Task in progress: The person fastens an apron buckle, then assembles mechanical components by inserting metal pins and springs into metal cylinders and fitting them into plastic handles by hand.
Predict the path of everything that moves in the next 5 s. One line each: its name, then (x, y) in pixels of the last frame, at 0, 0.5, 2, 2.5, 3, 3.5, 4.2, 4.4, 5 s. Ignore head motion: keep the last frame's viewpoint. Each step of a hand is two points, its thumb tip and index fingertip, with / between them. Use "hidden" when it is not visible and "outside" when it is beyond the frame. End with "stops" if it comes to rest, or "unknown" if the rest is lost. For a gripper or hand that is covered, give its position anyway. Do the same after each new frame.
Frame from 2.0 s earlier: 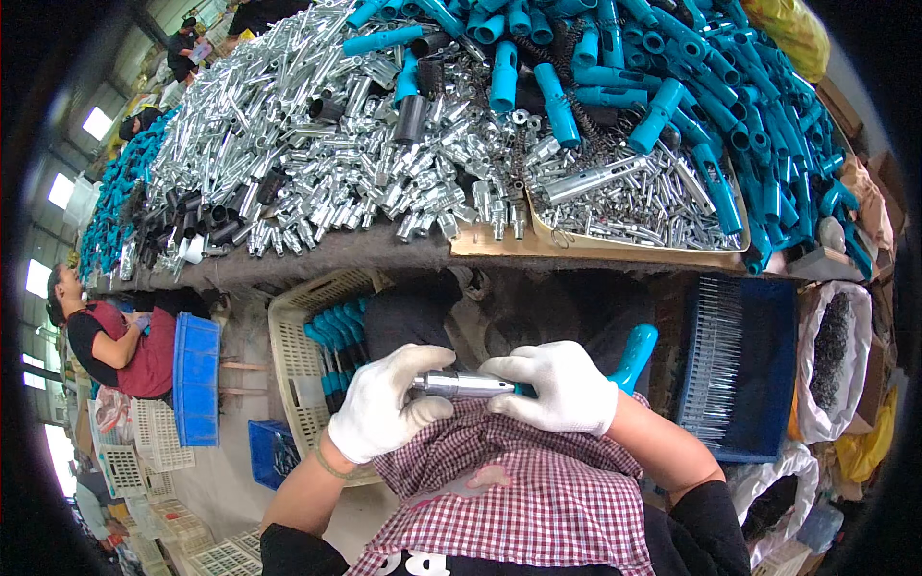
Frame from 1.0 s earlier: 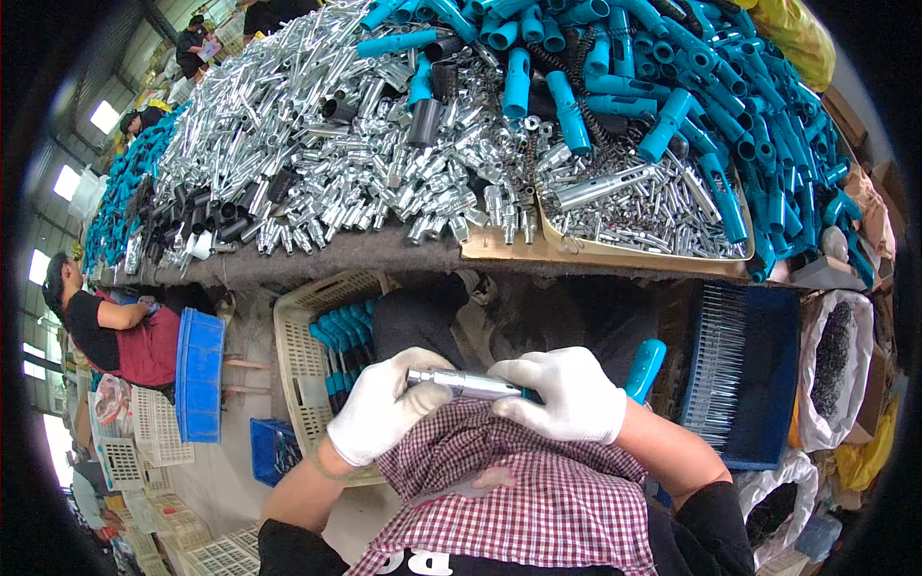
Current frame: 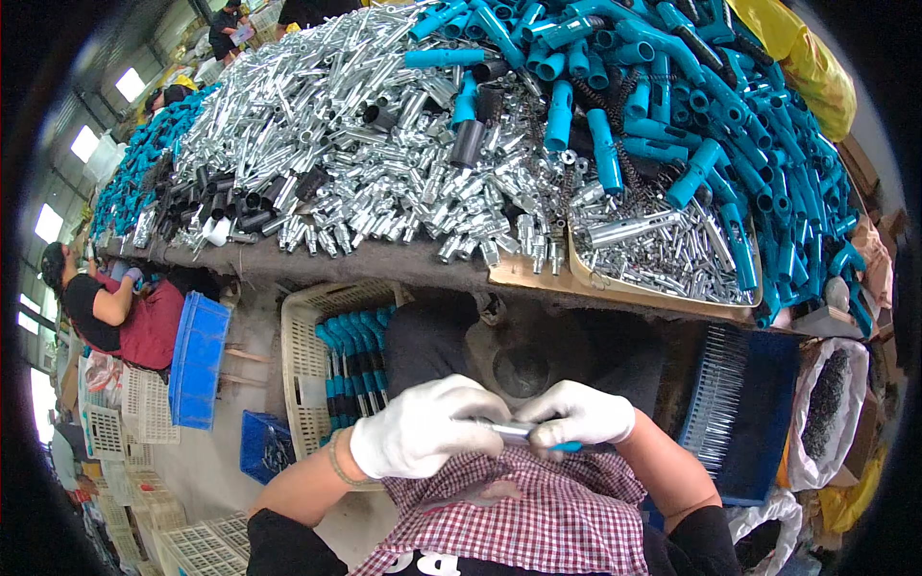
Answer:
teal and black handle tool with metal barrel: (569, 438) (572, 439) (578, 409) (562, 408) (561, 394) (575, 406) (571, 425) stops
silver hex nozzle fitting: (487, 426) (481, 418) (380, 244) stops
silver hex nozzle fitting: hidden hidden hidden hidden (428, 295) (454, 384) (480, 408) stops
left hand: (476, 443)/(502, 421) (468, 442)/(492, 431) (376, 248)/(379, 239) (383, 196)/(376, 181) (423, 304)/(425, 286) (485, 391)/(465, 372) (467, 423)/(493, 416) (477, 420)/(483, 382) (481, 419)/(484, 390)
right hand: (527, 435)/(511, 431) (526, 438)/(502, 436) (513, 414)/(516, 379) (499, 418)/(500, 384) (511, 402)/(513, 366) (510, 415)/(516, 377) (521, 439)/(511, 403) stops

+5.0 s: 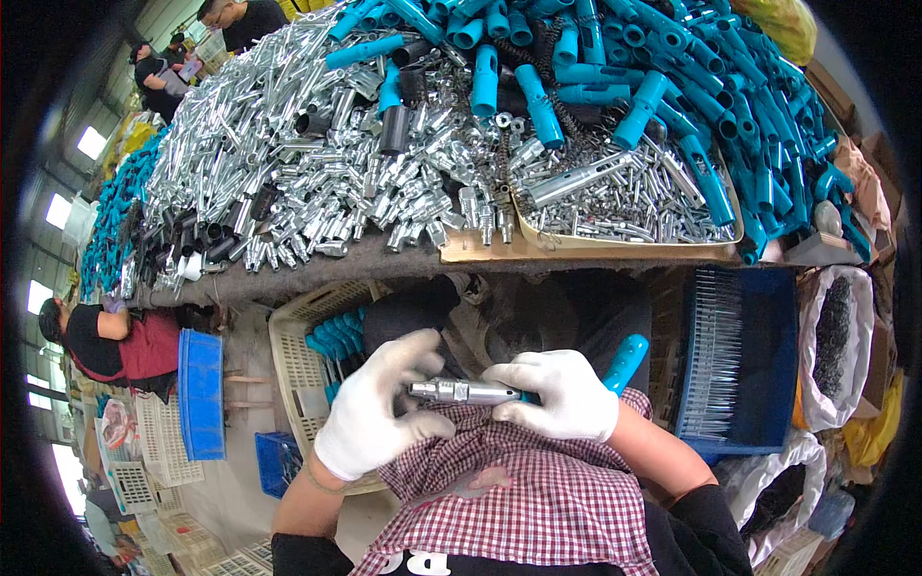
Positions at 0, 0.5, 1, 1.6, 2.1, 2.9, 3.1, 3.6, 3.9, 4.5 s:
teal and black handle tool with metal barrel: (555, 397) (554, 398) (551, 402) (559, 389) (549, 407) (565, 389) (561, 446) (483, 404) (486, 382) (508, 401)
silver hex nozzle fitting: (439, 390) (433, 394) (439, 404) (434, 388) (454, 425) (442, 401) (475, 466) (584, 343) hidden hidden
left hand: (447, 408)/(444, 378) (446, 417)/(443, 381) (451, 426)/(452, 392) (457, 408)/(440, 372) (467, 446)/(473, 417) (475, 420)/(456, 389) (476, 486)/(495, 471) (439, 451)/(428, 397) (469, 401)/(469, 354) (498, 393)/(494, 362)
right hand: (496, 421)/(486, 378) (493, 423)/(486, 383) (495, 426)/(484, 385) (492, 423)/(493, 385) (509, 444)/(516, 430) (494, 426)/(497, 385) (540, 473)/(539, 477) (605, 292)/(590, 318) (506, 327)/(505, 329) (528, 389)/(527, 385)

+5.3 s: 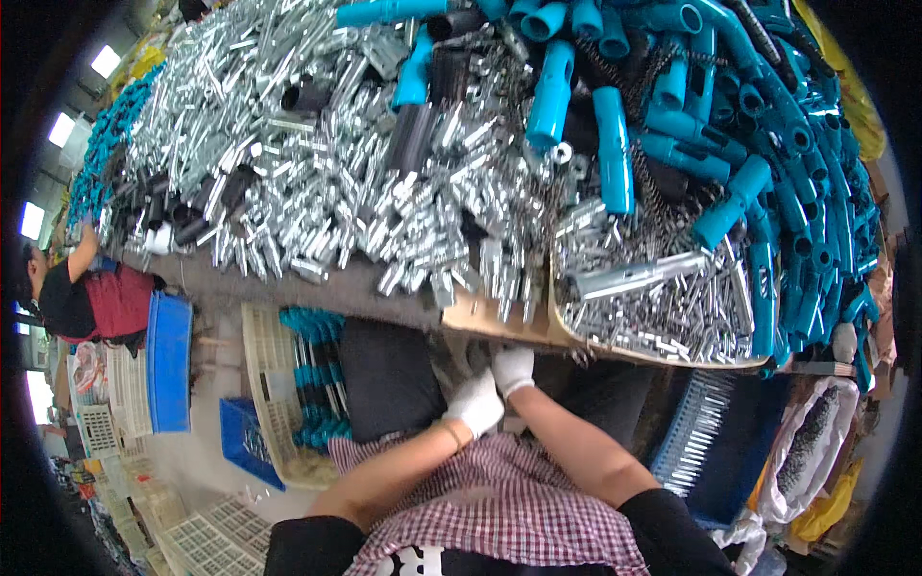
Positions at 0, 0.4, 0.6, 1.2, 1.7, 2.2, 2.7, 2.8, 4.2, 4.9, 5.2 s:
teal and black handle tool with metal barrel: (487, 377) (496, 362) (489, 352) (505, 393) (323, 366) (317, 350) (304, 358) (294, 358) hidden hidden hidden
slotted metal cylinder: (638, 276) (638, 276) (638, 276) (638, 276) (638, 276) (638, 276) (638, 276) (638, 276) hidden (482, 350) (438, 418)
dark coil spring: hidden hidden hidden hidden hidden hidden hidden hidden hidden (522, 348) (550, 376)
left hand: (500, 393)/(493, 376) (512, 393)/(506, 379) (507, 389)/(505, 374) (481, 437)/(491, 375) (342, 424)/(321, 377) (323, 359)/(309, 345) (318, 350)/(315, 339) (302, 345)/(302, 333) (627, 261)/(629, 237) (460, 353)/(467, 315) (428, 417)/(433, 377)
right hand: (496, 353)/(499, 348) (505, 340)/(509, 328) (504, 340)/(501, 331) (549, 353)/(511, 343) (323, 343)/(321, 330) (436, 367)/(431, 361) (464, 398)/(445, 388) (466, 401)/(444, 390) (527, 385)/(504, 358) (571, 310)/(521, 314) (546, 418)/(566, 398)

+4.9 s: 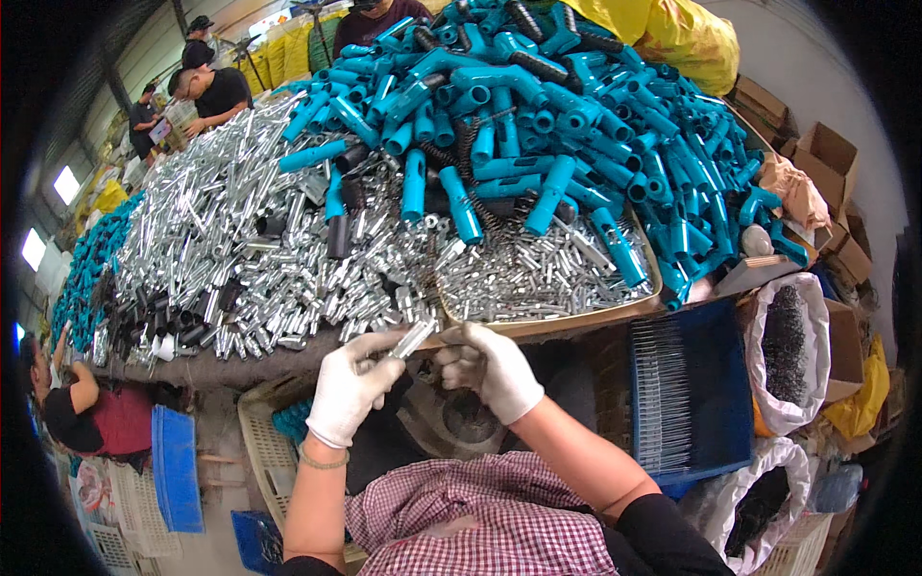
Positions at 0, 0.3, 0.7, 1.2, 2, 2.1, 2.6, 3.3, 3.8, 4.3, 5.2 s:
slotted metal cylinder: (405, 347) (385, 394) (390, 418) (434, 451) (470, 455) (467, 450) (450, 453) (445, 456) (427, 435) (388, 438) (411, 475)
dark coil spring: (449, 360) (477, 375) (465, 405) (474, 435) (498, 444) (495, 434) (466, 436) (468, 438) (448, 396) (413, 398) (455, 456)
long metal plunger rod: hidden hidden hidden hidden hidden hidden hidden hidden (476, 436) (440, 456) (485, 439)
left hand: (398, 363)/(400, 342) (388, 415)/(383, 382) (390, 441)/(389, 411) (443, 465)/(434, 425) (468, 468)/(461, 450) (453, 464)/(449, 449) (440, 463)/(430, 450) (444, 470)/(432, 454) (445, 468)/(420, 432) (396, 458)/(380, 431) (420, 491)/(410, 465)
right hand: (471, 320)/(443, 339) (483, 403)/(502, 392) (485, 421)/(506, 399) (475, 450)/(474, 427) (541, 446)/(537, 422) (605, 433)/(604, 417) (657, 463)/(658, 460) (659, 457)/(662, 450) (491, 441)/(485, 419) (442, 461)/(434, 453) (488, 448)/(489, 431)

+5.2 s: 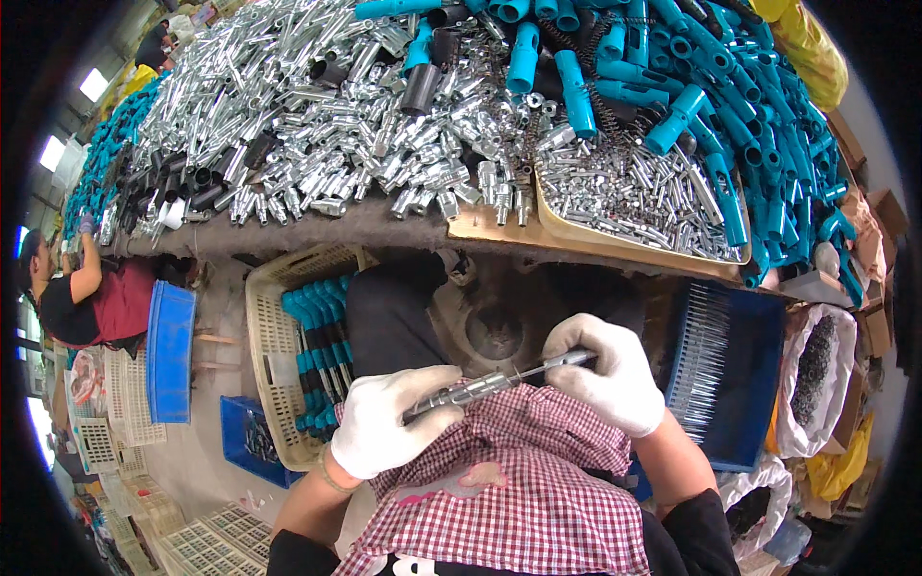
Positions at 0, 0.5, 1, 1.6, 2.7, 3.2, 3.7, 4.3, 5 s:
slotted metal cylinder: (455, 395) (460, 403) (465, 409) (473, 411) (465, 386) (465, 353) (475, 356) (483, 370) (471, 422)
long metal plunger rod: (550, 364) (529, 382) (524, 389) (506, 396) (494, 368) (499, 333) (507, 337) (520, 351) hidden
teal slotted sleeve: (726, 200) (726, 200) (726, 200) (726, 200) (726, 200) (726, 200) (713, 202) (614, 319) (526, 411)
left hand: (455, 413)/(451, 378) (460, 425)/(460, 389) (463, 428)/(461, 394) (476, 425)/(473, 398) (474, 395)/(468, 372) (456, 375)/(451, 352) (463, 373)/(459, 350) (479, 392)/(475, 359) (494, 449)/(499, 400)
right hand: (553, 377)/(554, 355) (521, 401)/(525, 373) (560, 364)/(507, 355) (527, 369)/(486, 377) (531, 381)/(512, 360) (709, 227)/(711, 215) (702, 184)/(719, 171) (645, 308)/(641, 272) (529, 425)/(514, 380)

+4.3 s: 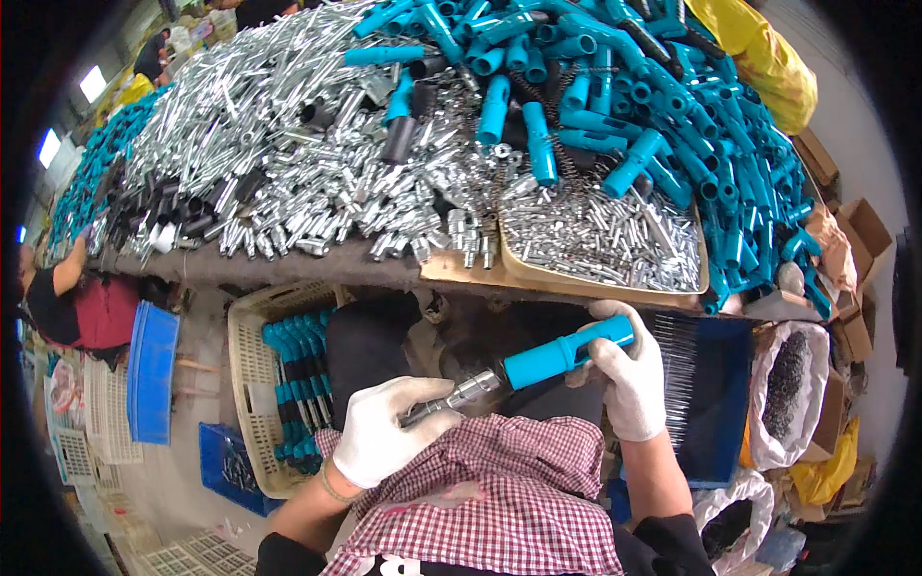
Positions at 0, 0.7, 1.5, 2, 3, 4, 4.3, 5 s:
slotted metal cylinder: (449, 400) (440, 447) (456, 419) (441, 413) hidden (458, 411) (445, 384) (445, 388)
teal slotted sleeve: (568, 351) (490, 437) (472, 411) (458, 406) (470, 419) (474, 408) (461, 380) (454, 383)
left hand: (447, 420)/(442, 390) (462, 472)/(465, 426) (464, 442)/(459, 399) (452, 435)/(445, 393) (462, 443)/(462, 405) (452, 430)/(460, 392) (455, 413)/(442, 365) (441, 412)/(434, 366)
right hand: (595, 340)/(594, 308) (493, 449)/(479, 409) (596, 226)/(605, 223) (543, 318)/(536, 305) (480, 448)/(486, 412) (515, 344)/(511, 331) (568, 245)/(577, 238) (529, 264)/(539, 260)

